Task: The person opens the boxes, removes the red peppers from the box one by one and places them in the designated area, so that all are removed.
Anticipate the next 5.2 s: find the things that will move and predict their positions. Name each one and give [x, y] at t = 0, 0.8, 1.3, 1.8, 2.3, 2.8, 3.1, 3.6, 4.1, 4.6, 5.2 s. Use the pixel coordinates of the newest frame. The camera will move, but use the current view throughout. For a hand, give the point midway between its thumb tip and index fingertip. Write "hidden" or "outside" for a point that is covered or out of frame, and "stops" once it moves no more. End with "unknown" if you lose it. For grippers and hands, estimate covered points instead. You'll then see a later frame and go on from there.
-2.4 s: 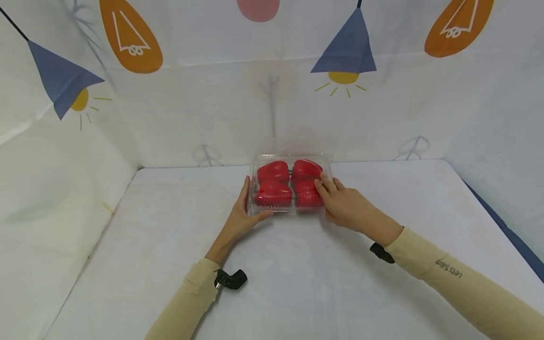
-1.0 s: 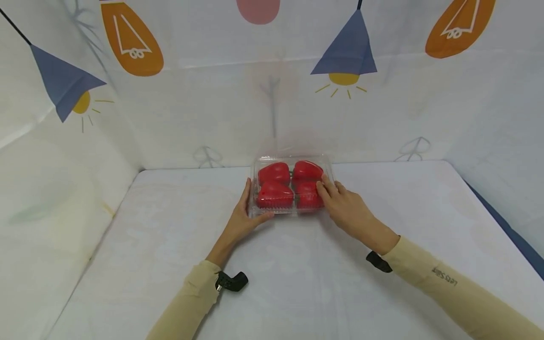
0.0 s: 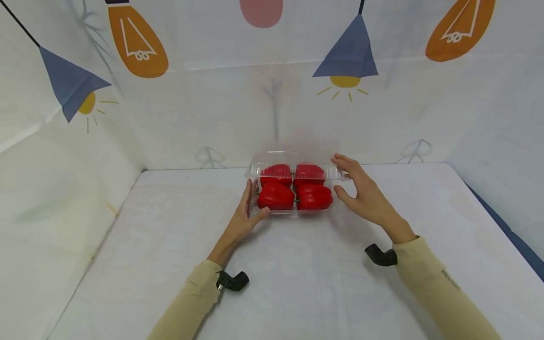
clear plastic clamshell box: [295, 178] [295, 169] stops
left hand: [258, 194] [253, 189] [254, 188] [253, 188] [252, 189] [253, 183] [255, 176] stops
right hand: [337, 175] [341, 136] [338, 133] [339, 134] [339, 155] [322, 188] [314, 198] [312, 201] stops

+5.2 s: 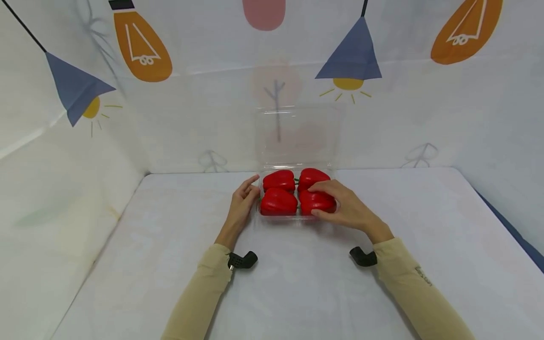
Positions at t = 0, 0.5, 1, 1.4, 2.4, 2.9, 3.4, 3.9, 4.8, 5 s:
red bell pepper: [317, 202] [317, 203] [316, 203] [315, 203] [318, 200] [318, 199] [318, 199] [320, 199] [325, 188] [327, 186]
right hand: [313, 205] [313, 205] [316, 205] [315, 205] [320, 197] [320, 193] [316, 195] [319, 192] [331, 182] [333, 181]

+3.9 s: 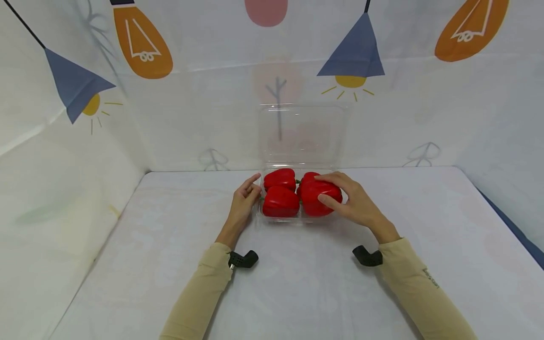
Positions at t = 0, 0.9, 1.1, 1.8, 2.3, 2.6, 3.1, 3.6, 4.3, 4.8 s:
red bell pepper: [321, 197] [327, 186] [329, 185] [332, 181] [335, 178] [339, 176] [344, 171] [350, 171] [357, 171] [361, 173]
right hand: [320, 190] [332, 181] [335, 179] [337, 176] [340, 175] [344, 173] [352, 169] [358, 168] [362, 164] [369, 165]

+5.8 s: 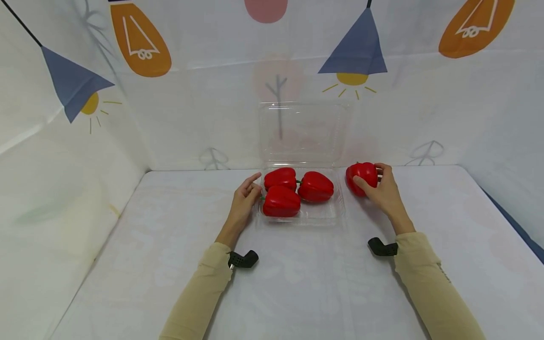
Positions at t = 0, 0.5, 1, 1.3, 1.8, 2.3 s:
right hand: [371, 170] [371, 170] [371, 170] [371, 171] [374, 167] [375, 158]

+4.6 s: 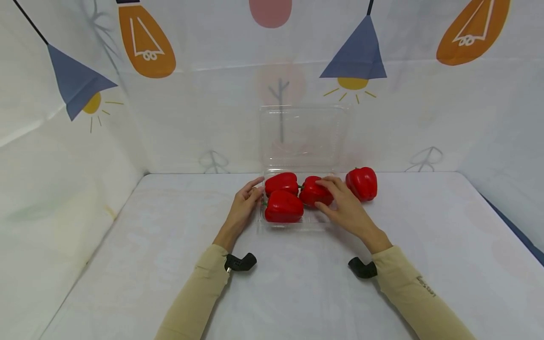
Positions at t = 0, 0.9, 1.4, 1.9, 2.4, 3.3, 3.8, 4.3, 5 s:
red bell pepper: [317, 192] [317, 194] [319, 192] [322, 189] [324, 186] [335, 178] [342, 175] [355, 170] [366, 165]
right hand: [319, 196] [319, 199] [321, 196] [325, 194] [327, 193] [344, 179] [353, 174] [368, 166] [383, 161]

